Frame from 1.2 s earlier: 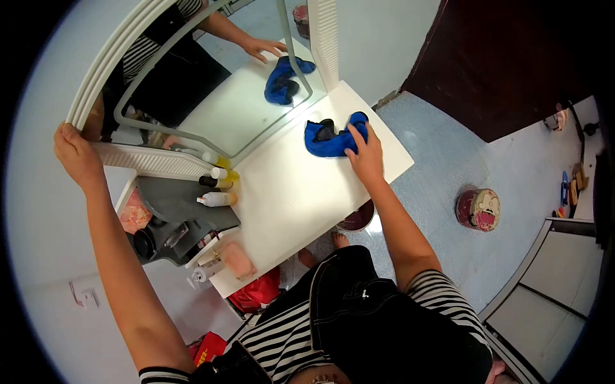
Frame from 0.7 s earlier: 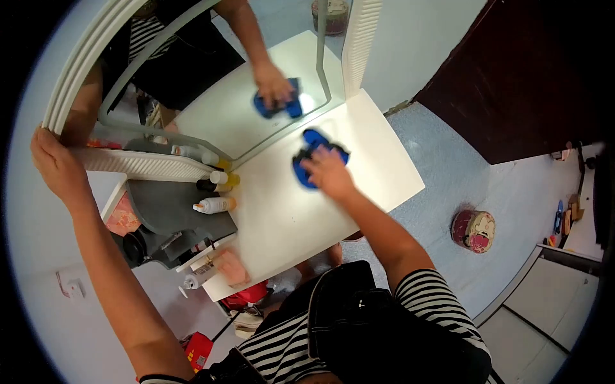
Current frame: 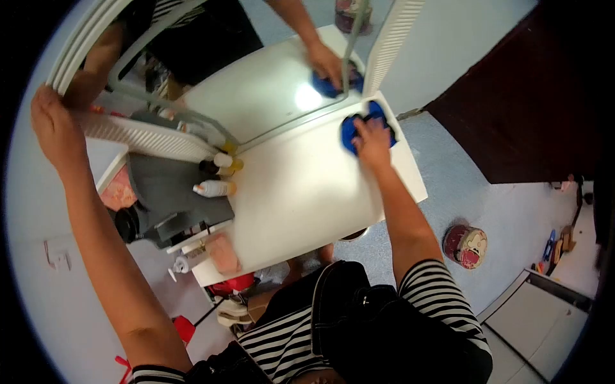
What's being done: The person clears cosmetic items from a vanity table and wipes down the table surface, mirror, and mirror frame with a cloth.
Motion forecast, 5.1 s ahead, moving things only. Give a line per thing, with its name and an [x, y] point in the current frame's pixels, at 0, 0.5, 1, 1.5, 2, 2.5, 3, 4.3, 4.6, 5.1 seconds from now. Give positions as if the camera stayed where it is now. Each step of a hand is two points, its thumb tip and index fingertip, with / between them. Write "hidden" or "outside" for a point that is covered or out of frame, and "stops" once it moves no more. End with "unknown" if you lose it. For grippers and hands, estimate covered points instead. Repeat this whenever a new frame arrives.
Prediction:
blue and black cleaning cloth: [367, 129] [283, 243] [313, 218] [276, 274] [295, 275] [298, 270] [309, 247] [333, 154] [336, 145] [351, 183]
left hand: [51, 91]/[54, 81] [51, 87]/[52, 76] [243, 286]/[245, 277] [260, 286]/[264, 268] [232, 250]/[241, 244] [238, 276]/[251, 250] [247, 249]/[251, 222] [327, 173]/[325, 152] [334, 164]/[330, 144] [349, 210]/[350, 186]
right hand: [353, 142]/[356, 123] [290, 260]/[275, 254] [312, 233]/[299, 219] [292, 255]/[268, 245] [359, 273]/[360, 256] [381, 264]/[375, 248] [374, 241]/[368, 224] [339, 168]/[341, 146] [342, 158]/[342, 138] [359, 201]/[358, 179]

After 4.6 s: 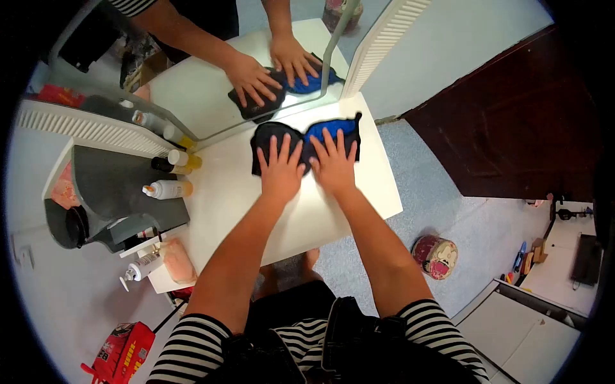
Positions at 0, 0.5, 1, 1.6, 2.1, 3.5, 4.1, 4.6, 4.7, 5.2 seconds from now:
blue and black cleaning cloth: [306, 147] [320, 190] [345, 181] [350, 108] [381, 175] [274, 155] [310, 200] [276, 229] [313, 217] [241, 249]
left hand: [302, 169]/[300, 146] [316, 221]/[318, 195] [312, 197]/[309, 174] [253, 200]/[240, 183] [253, 201]/[240, 183] [226, 281]/[212, 265] [221, 286]/[212, 269] stops
right hand: [312, 162]/[313, 140] [327, 211]/[328, 187] [323, 194]/[330, 168] [356, 106]/[364, 97] [389, 172]/[390, 176] [257, 171]/[268, 147] [304, 212]/[300, 187] [284, 238]/[262, 228] [310, 227]/[296, 209] [254, 259]/[235, 248]

